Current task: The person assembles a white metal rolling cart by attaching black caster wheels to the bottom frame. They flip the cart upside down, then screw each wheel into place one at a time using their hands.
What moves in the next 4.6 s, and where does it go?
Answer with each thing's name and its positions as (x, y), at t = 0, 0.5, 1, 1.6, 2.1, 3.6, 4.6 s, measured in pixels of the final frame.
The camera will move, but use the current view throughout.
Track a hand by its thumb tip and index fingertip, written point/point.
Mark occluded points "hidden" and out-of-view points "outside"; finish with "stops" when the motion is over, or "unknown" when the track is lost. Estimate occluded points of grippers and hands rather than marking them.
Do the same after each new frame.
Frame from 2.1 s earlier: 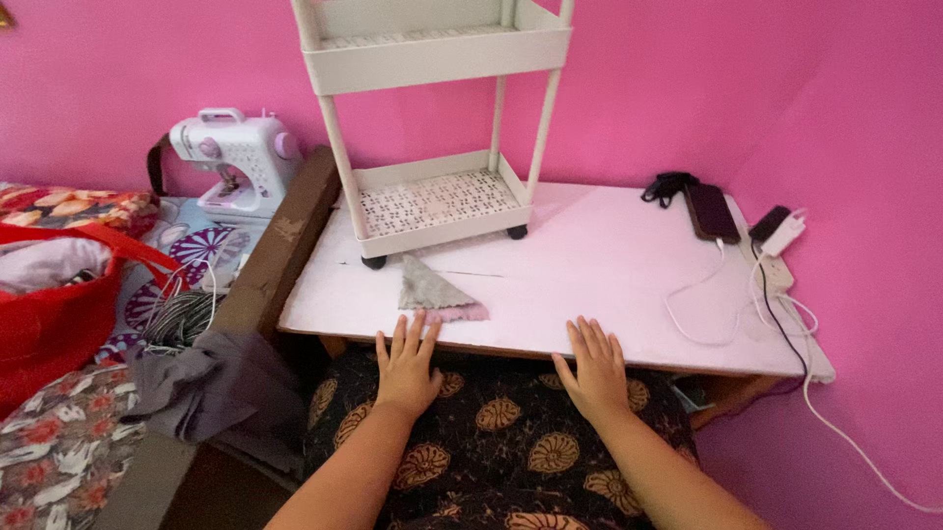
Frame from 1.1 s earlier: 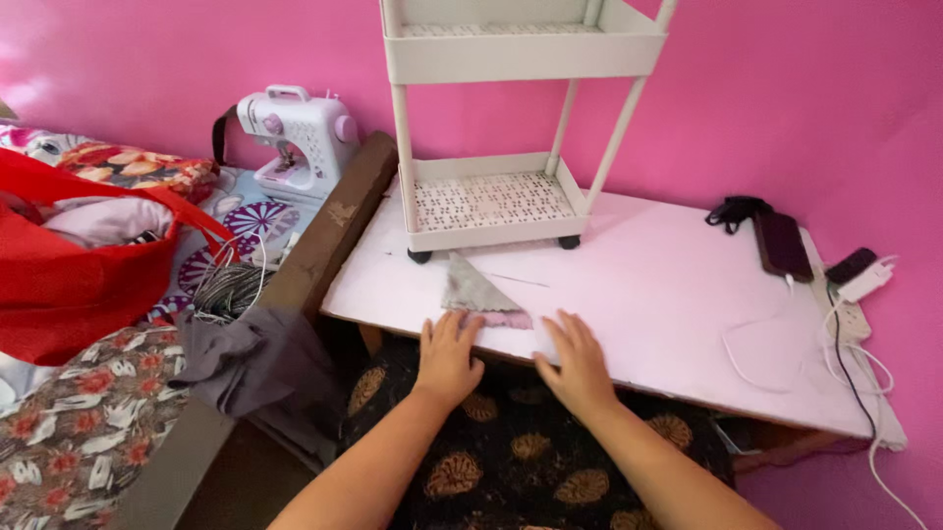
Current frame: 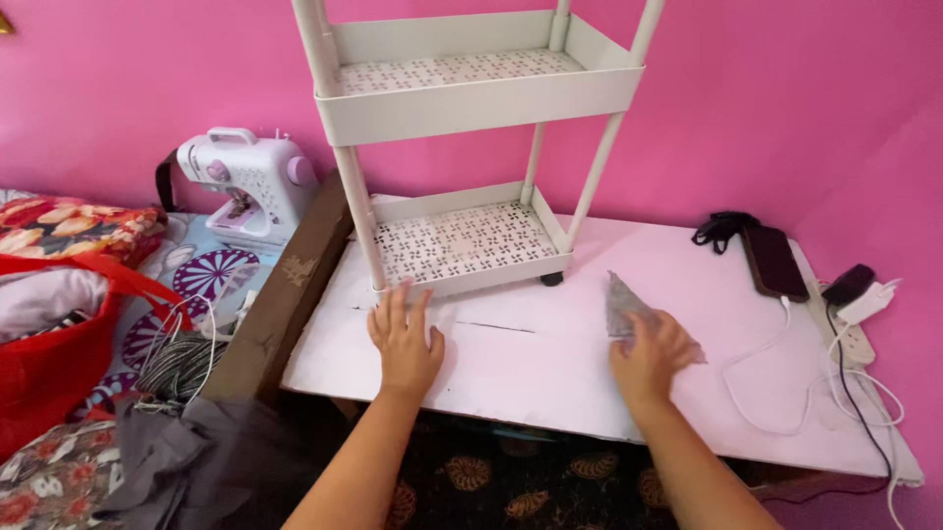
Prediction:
white three-tier rolling cart: (471, 125) (468, 118) (513, 96) (477, 121) (490, 112) (426, 210) (421, 212)
gray triangular cloth: (634, 315) (666, 356) stops
black caster wheel: (551, 278) (551, 278) hidden hidden hidden (780, 268) (767, 273)
black caster wheel: hidden hidden hidden hidden hidden (781, 157) (807, 169)
left hand: (431, 333)/(426, 295) (404, 271)/(362, 250) (423, 284)/(428, 280) (430, 321)/(435, 316) (372, 275)/(372, 249) (447, 336)/(445, 324) (699, 207)/(674, 216)
right hand: (621, 349)/(630, 320) (542, 256)/(564, 243) (626, 252)/(630, 230) (650, 259)/(648, 241) (601, 291)/(598, 279) (699, 237)/(685, 229) (825, 274)/(836, 237)

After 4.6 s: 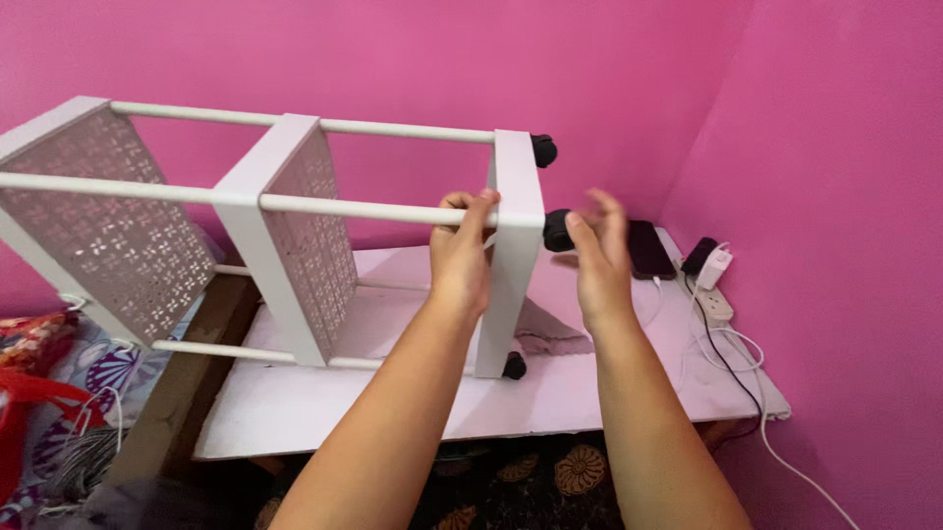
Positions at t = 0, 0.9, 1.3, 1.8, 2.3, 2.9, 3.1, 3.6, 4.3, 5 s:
white three-tier rolling cart: (292, 240) (294, 240) (295, 241) (282, 259) (311, 267) stops
black caster wheel: (558, 230) (565, 228) (560, 249) (547, 301) (536, 339) (515, 352) (518, 347) (539, 331) (547, 332) (541, 344)
black caster wheel: (544, 150) (547, 152) (547, 158) (550, 192) (581, 222) (576, 235) (576, 235) (577, 234) stops
left hand: (485, 190)/(479, 202) (480, 196)/(476, 216) (477, 206)/(472, 225) (458, 242)/(452, 262) (456, 258)/(457, 271) (434, 266)/(442, 279) (436, 268)/(440, 280) (449, 265)/(451, 282) (465, 264)/(466, 280) (459, 263)/(459, 280)
right hand: (571, 216)/(583, 193) (545, 242)/(555, 213) (523, 249)/(550, 238) (500, 301)/(548, 275) (484, 335)/(538, 310) (487, 360)/(518, 330) (502, 345)/(516, 335) (514, 333)/(529, 325) (549, 298)/(538, 327) (523, 336)/(525, 361)

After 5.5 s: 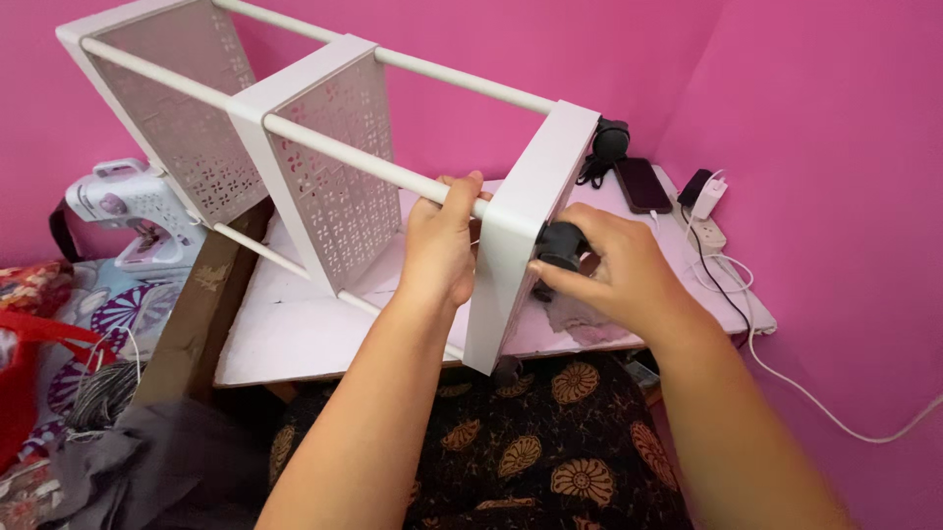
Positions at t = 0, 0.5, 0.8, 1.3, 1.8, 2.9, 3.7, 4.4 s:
white three-tier rolling cart: (326, 171) (321, 174) (322, 173) (322, 177) (326, 176) (287, 166) (298, 170) (298, 155)
black caster wheel: (560, 246) (549, 242) (554, 243) (559, 246) (566, 244) (769, 278) (564, 261) (576, 267)
black caster wheel: (610, 140) (605, 139) (610, 139) (612, 142) (615, 140) (555, 133) (570, 123) (565, 132)
left hand: (473, 175)/(474, 193) (453, 173)/(454, 182) (452, 171)/(452, 181) (457, 173)/(454, 183) (458, 172)/(456, 185) (413, 153)/(412, 163) (426, 145)/(405, 156) (539, 139)/(540, 82)
right hand: (533, 267)/(547, 235) (518, 250)/(541, 212) (525, 247)/(536, 218) (530, 256)/(556, 234) (533, 243)/(548, 232) (726, 275)/(747, 269) (563, 275)/(568, 260) (549, 130)/(552, 131)

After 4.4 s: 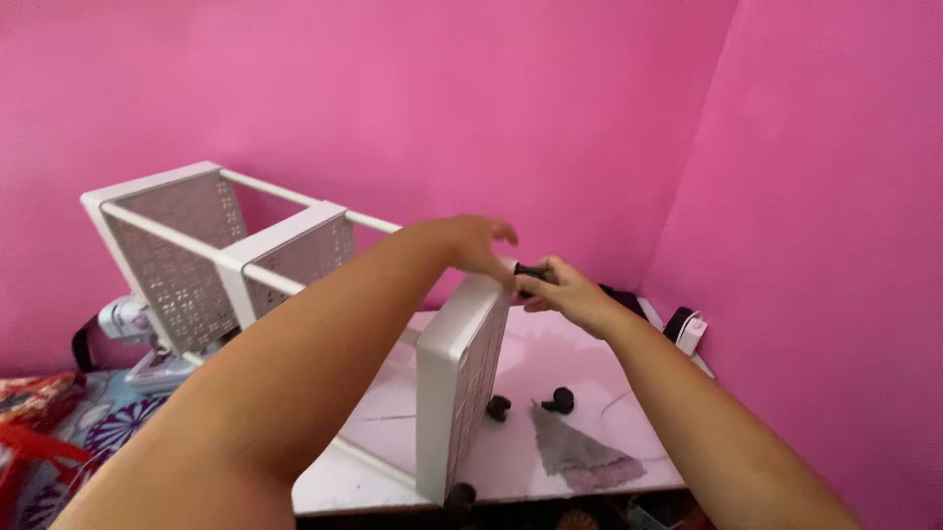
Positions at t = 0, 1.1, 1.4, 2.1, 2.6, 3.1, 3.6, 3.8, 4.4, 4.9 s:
black caster wheel: (536, 277) (531, 291) (537, 287) (536, 289) (535, 298) (540, 294) (539, 298) (537, 298) (570, 377) (567, 388)
left hand: (509, 287)/(511, 239) (506, 301)/(520, 284) (506, 307)/(516, 281) (506, 305)/(524, 284) (511, 306)/(529, 285) (512, 308)/(525, 287) (511, 305)/(528, 290) (509, 305)/(524, 294) (535, 260)/(542, 241) (502, 261)/(515, 235)
right hand: (521, 277)/(526, 275) (523, 282)/(528, 279) (523, 300)/(534, 287) (524, 297)/(529, 288) (526, 282)/(534, 284) (530, 306)/(541, 294) (533, 289)/(538, 290) (533, 289)/(542, 288) (566, 385)/(567, 369) (557, 388)/(559, 379)

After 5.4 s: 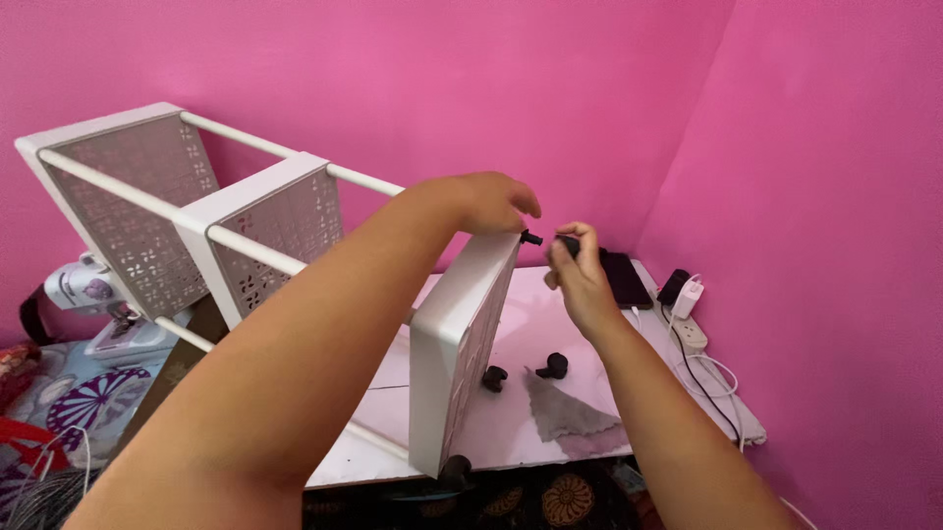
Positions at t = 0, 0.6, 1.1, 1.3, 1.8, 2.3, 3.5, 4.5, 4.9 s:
black caster wheel: (566, 247) (566, 252) (559, 255) (551, 252) (548, 269) (551, 257) (554, 257) (544, 260) (555, 260)
left hand: (517, 227)/(535, 214) (527, 235)/(530, 240) (530, 236)/(527, 239) (527, 236)/(522, 243) (529, 243)/(523, 245) stops
right hand: (552, 252)/(560, 233) (548, 262)/(556, 245) (540, 265)/(554, 244) (532, 260)/(552, 236) (551, 238)/(550, 268) (543, 254)/(548, 235) (532, 267)/(543, 254) (532, 267)/(545, 254) (531, 264)/(537, 254)

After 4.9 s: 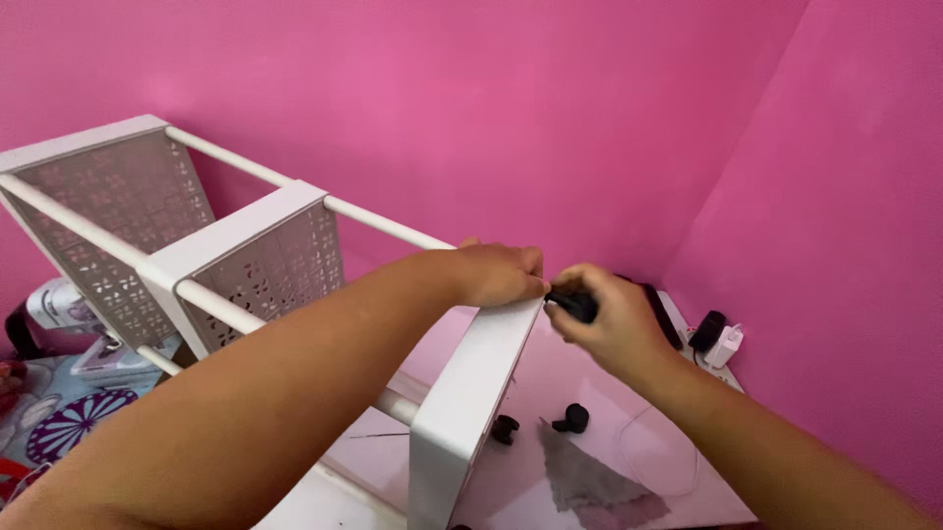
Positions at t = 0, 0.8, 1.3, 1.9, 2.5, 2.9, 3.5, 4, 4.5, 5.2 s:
white three-tier rolling cart: (258, 286) (252, 288) (250, 284) (251, 279) (253, 285) (253, 281) (258, 270) stops
left hand: (543, 287)/(532, 281) (547, 318)/(531, 292) (546, 323)/(529, 298) (542, 300)/(527, 280) (517, 274)/(532, 267) (505, 293)/(513, 280) (512, 299)/(514, 292) (489, 295)/(502, 284) (480, 289)/(497, 282) (488, 296)/(494, 287)
right hand: (547, 307)/(554, 294) (553, 287)/(550, 289) (555, 292)/(552, 291) (576, 261)/(559, 283) (575, 260)/(549, 266) (571, 258)/(542, 277) (558, 296)/(548, 289) (542, 323)/(544, 292) (552, 322)/(570, 297) (554, 325)/(549, 280)

